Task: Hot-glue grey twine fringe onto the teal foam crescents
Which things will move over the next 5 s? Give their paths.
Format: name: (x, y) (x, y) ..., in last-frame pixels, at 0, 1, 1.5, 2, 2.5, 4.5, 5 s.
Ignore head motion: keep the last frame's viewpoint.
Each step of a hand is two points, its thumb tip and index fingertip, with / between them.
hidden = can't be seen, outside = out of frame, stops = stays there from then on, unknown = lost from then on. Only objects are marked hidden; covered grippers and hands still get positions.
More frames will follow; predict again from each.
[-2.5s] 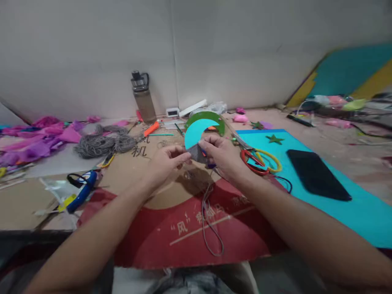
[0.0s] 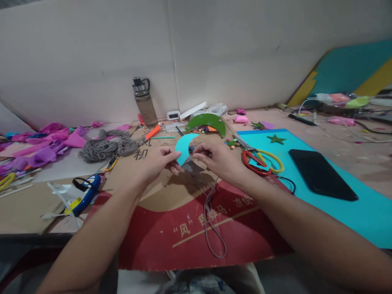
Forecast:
teal foam crescent partly wrapped in twine: (183, 149) (157, 134) (158, 135) (160, 136) (161, 136) (166, 139) (167, 138)
blue hot glue gun: (192, 149) (216, 136) (201, 139) (199, 141) (200, 140) (212, 131) (210, 147)
loose grey twine strand: (209, 208) (207, 197) stops
left hand: (185, 153)/(179, 162) (163, 137)/(161, 138) (164, 139)/(162, 142) (166, 140)/(164, 144) (166, 141)/(165, 145) (171, 142)/(168, 146) (173, 143)/(170, 145)
right hand: (194, 155)/(195, 159) (212, 147)/(213, 146) (198, 153)/(200, 150) (199, 155)/(197, 147) (199, 154)/(196, 146) (207, 142)/(208, 138) (211, 141)/(216, 145)

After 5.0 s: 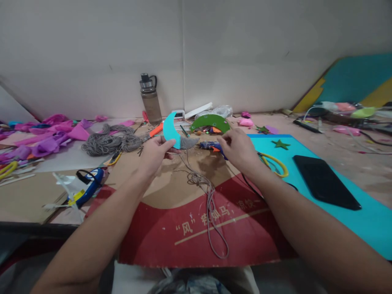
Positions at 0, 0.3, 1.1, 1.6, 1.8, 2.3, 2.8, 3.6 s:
teal foam crescent partly wrapped in twine: (172, 136) (174, 137) (188, 144) (193, 143) stops
loose grey twine strand: (209, 197) (209, 198) (211, 204) stops
left hand: (178, 140)/(175, 142) (178, 141)/(175, 144) (192, 150)/(189, 153) (195, 157)/(189, 152) (195, 158)/(187, 153) (196, 159)/(190, 153) (195, 155)/(190, 149) (192, 155)/(191, 155)
right hand: (215, 141)/(221, 145) (184, 160)/(188, 158) (197, 148)/(197, 153) (202, 145)/(202, 151) (201, 146)/(202, 151) (201, 145)/(204, 152) (202, 145)/(203, 149) (197, 148)/(200, 154)

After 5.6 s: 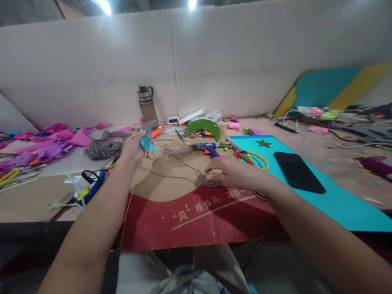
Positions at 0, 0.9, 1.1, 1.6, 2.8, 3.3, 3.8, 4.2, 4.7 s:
teal foam crescent partly wrapped in twine: (145, 138) (176, 148) (172, 146) (149, 135) (153, 141) (157, 141) (167, 143) stops
blue hot glue gun: (208, 149) (208, 149) (208, 149) (208, 149) (208, 148) (215, 125) (198, 135) stops
loose grey twine strand: (205, 178) (208, 181) (205, 181) (191, 177) (204, 179) stops
left hand: (146, 132)/(146, 133) (183, 148)/(181, 151) (177, 142)/(175, 144) (152, 131)/(151, 131) (159, 138)/(156, 138) (163, 144)/(162, 142) (172, 146)/(172, 147) (173, 146)/(173, 148) (174, 147)/(174, 150)
right hand: (206, 174)/(206, 177) (196, 131)/(190, 139) (190, 137)/(181, 144) (170, 167)/(170, 166) (205, 151)/(209, 149) (209, 141)/(213, 132) (194, 148)/(194, 138) stops

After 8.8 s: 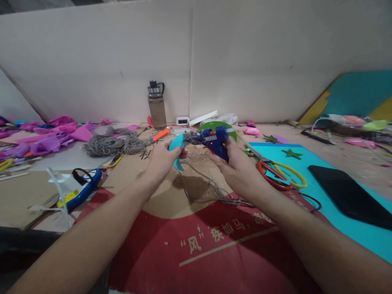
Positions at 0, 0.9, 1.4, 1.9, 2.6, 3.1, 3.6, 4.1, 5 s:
teal foam crescent partly wrapped in twine: (178, 143) (179, 145) (181, 145) (185, 145) (182, 144) (194, 153) (196, 151) (196, 153) (200, 155)
blue hot glue gun: (214, 140) (218, 136) (221, 135) (222, 142) (224, 149) stops
loose grey twine strand: (219, 193) (218, 192) (219, 193) (222, 194) (219, 194) (224, 194) (224, 193) (227, 194) (228, 193)
left hand: (182, 149)/(185, 149) (184, 151)/(187, 152) (184, 152)/(187, 151) (190, 149)/(189, 148) (188, 149)/(189, 149) (199, 159)/(201, 158) (198, 159)/(198, 159) (201, 159)/(198, 160) (205, 161)/(202, 159)

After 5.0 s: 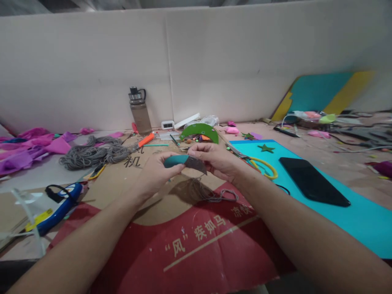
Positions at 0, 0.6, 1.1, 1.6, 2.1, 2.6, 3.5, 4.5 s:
teal foam crescent partly wrapped in twine: (181, 160) (174, 154) (178, 155) (177, 156) (179, 159) (191, 146) (168, 149) (173, 152)
left hand: (186, 166)/(184, 164) (183, 158)/(179, 159) (185, 162)/(180, 165) (186, 163)/(179, 164) (188, 167)/(183, 166) (169, 141)/(177, 164) (177, 154)/(177, 156) (181, 159)/(179, 159)
right hand: (187, 152)/(191, 156) (190, 145)/(186, 150) (188, 155)/(190, 157) (186, 156)/(191, 159) (186, 152)/(192, 162) (197, 145)/(194, 147) (184, 163)/(176, 160) (183, 162)/(182, 157)

